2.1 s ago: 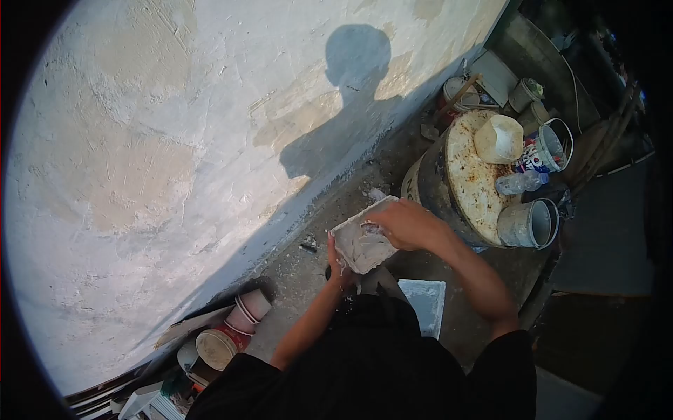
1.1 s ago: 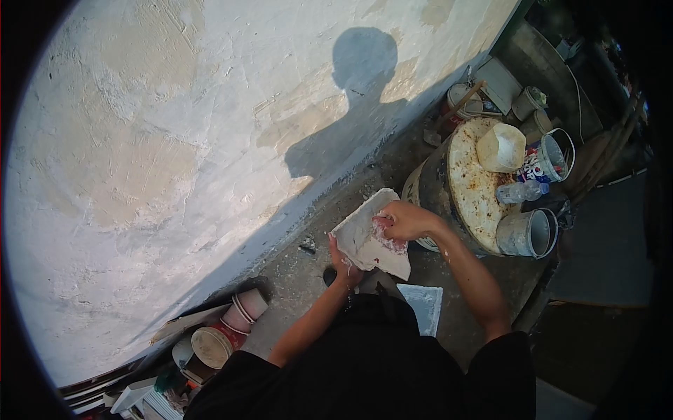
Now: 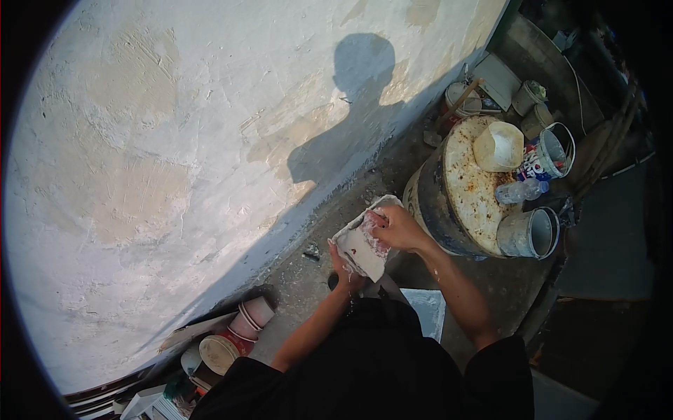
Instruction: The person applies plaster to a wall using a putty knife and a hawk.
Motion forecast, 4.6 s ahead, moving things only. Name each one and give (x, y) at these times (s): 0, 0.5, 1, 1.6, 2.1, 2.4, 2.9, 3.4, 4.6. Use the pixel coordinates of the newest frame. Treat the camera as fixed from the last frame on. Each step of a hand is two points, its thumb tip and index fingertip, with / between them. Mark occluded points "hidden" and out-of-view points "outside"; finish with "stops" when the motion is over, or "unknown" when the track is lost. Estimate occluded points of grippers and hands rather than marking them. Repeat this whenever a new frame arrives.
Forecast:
plaster-coated rectangular tray: (364, 234) (366, 233) (364, 229) (359, 221) (332, 233) (286, 264) (246, 288) (260, 270) (255, 284)
red-handled putty knife: (367, 249) (371, 243) (374, 236) (373, 219) (350, 198) (334, 189) (289, 206) (284, 212) (302, 222)
left hand: (326, 242)/(356, 228) (329, 238)/(358, 225) (327, 234)/(355, 222) (322, 223)/(350, 213) (296, 233)/(323, 218) (249, 267)/(272, 255) (216, 285)/(233, 274) (233, 268)/(254, 255) (225, 279)/(244, 269)
right hand: (374, 232)/(373, 227) (379, 227)/(378, 224) (383, 223)/(381, 216) (385, 209)/(382, 205) (362, 193)/(359, 186) (344, 189)/(342, 187) (285, 207)/(288, 207) (285, 219)/(286, 214) (308, 224)/(308, 222)

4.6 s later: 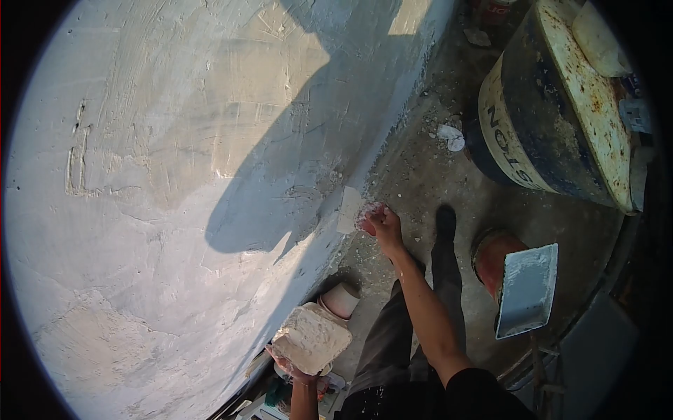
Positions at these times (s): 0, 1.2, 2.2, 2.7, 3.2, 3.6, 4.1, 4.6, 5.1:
red-handled putty knife: (355, 213) (304, 202) (367, 181) (344, 170) (307, 175) (198, 224) (324, 152) (199, 233) (312, 159)
left hand: (267, 348)/(289, 322) (264, 350)/(285, 327) (266, 350)/(285, 326) (265, 351)/(287, 327) (264, 353)/(284, 329) (268, 353)/(287, 334) stops
right hand: (365, 214)/(366, 208) (318, 219)/(317, 209) (373, 194)/(375, 187) (351, 177)/(352, 176) (316, 188)/(314, 179) (194, 251)/(200, 232) (325, 175)/(332, 164) (219, 281)/(201, 262) (321, 168)/(324, 163)

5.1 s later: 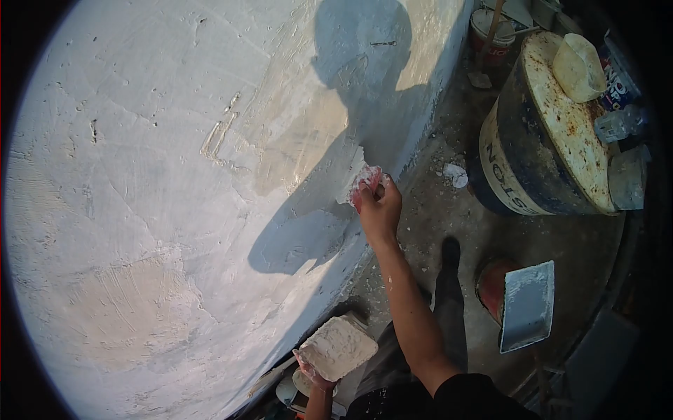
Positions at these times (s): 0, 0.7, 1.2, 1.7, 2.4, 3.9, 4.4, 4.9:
plaster-coated rectangular tray: (339, 349) (335, 350) (335, 352) (336, 353) (336, 355) (411, 272) (415, 269) (412, 264)
red-handled putty knife: (357, 178) (360, 208) (348, 243) (341, 259) (344, 243) (437, 288) (419, 291) (407, 281)
right hand: (364, 184)/(366, 182) (374, 226)/(376, 215) (345, 249)/(346, 245) (348, 269)/(351, 262) (343, 245)/(348, 241) (443, 276)/(448, 272) (424, 280)/(426, 275) (414, 271)/(417, 270)

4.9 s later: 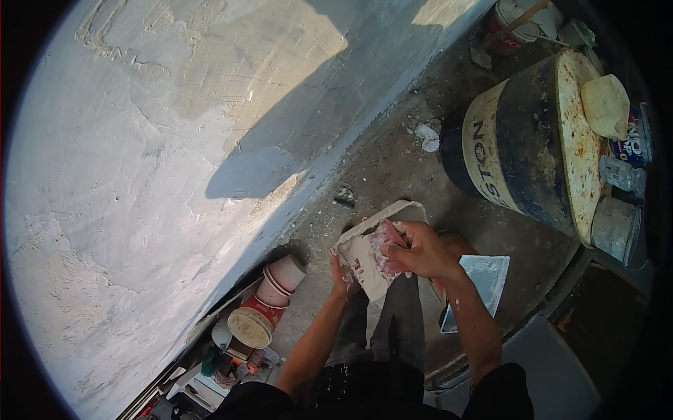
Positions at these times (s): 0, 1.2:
plaster-coated rectangular tray: (379, 235) (286, 304)
red-handled putty knife: (373, 258) (258, 208)
left hand: (327, 246)/(361, 226) (247, 308)/(269, 292)
right hand: (384, 249)/(387, 247) (251, 216)/(259, 211)

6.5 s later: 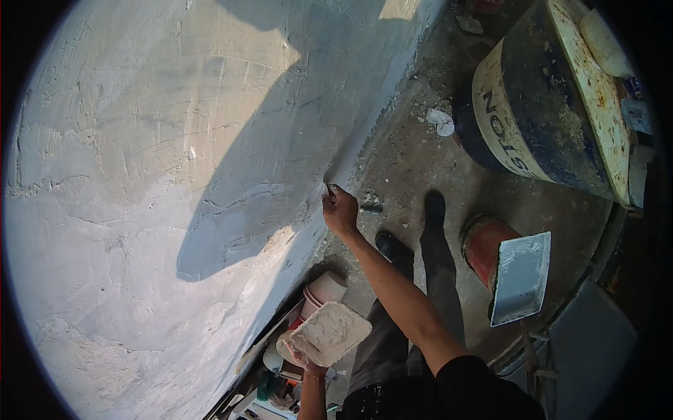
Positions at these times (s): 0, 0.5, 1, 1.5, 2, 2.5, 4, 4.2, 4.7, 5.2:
plaster-coated rectangular tray: hidden hidden (331, 336) (344, 320) (358, 303) (373, 283) (418, 266) (417, 264) (392, 264) hidden
red-handled putty knife: (329, 190) (360, 186) (345, 182) (323, 191) (324, 212) (436, 286) (429, 301) (422, 300) (406, 292) (366, 204)
right hand: (324, 196)/(326, 194) (362, 195)/(361, 195) (348, 185)/(349, 186) (319, 198)/(323, 204) (334, 223)/(332, 219) (453, 279)/(457, 273) (438, 292)/(442, 282) (429, 294)/(434, 279) (420, 283)/(420, 277) (371, 208)/(378, 205)

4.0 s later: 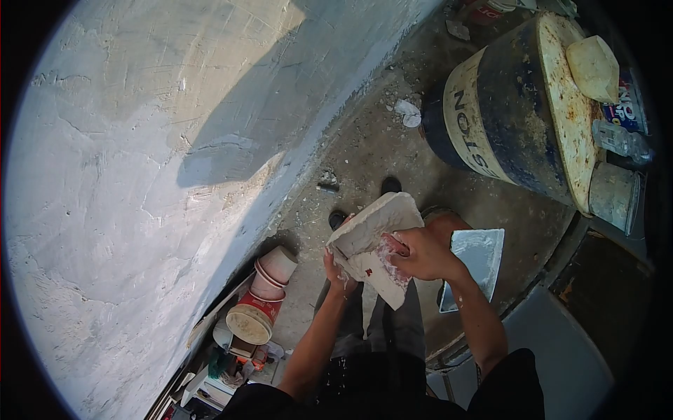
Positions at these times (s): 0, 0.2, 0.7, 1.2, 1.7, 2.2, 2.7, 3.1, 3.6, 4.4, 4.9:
plaster-coated rectangular tray: (372, 234) (372, 232) (347, 232) hidden hidden hidden hidden hidden hidden hidden hidden
red-handled putty knife: (382, 268) (375, 265) (360, 255) (327, 172) (260, 197) (308, 173) (286, 173) (275, 178) (234, 173) (289, 173) (268, 175)
left hand: (323, 247)/(350, 221) (324, 245)/(350, 219) (292, 244)/(325, 222) unknown
right hand: (391, 259)/(396, 251) (383, 259)/(388, 246) (375, 247)/(375, 242) (331, 176)/(338, 174) (259, 205)/(264, 203) (309, 182)/(310, 181) (287, 177)/(285, 177) (273, 181)/(271, 180) (227, 187)/(230, 187) (295, 179)/(296, 181) (271, 182)/(270, 187)

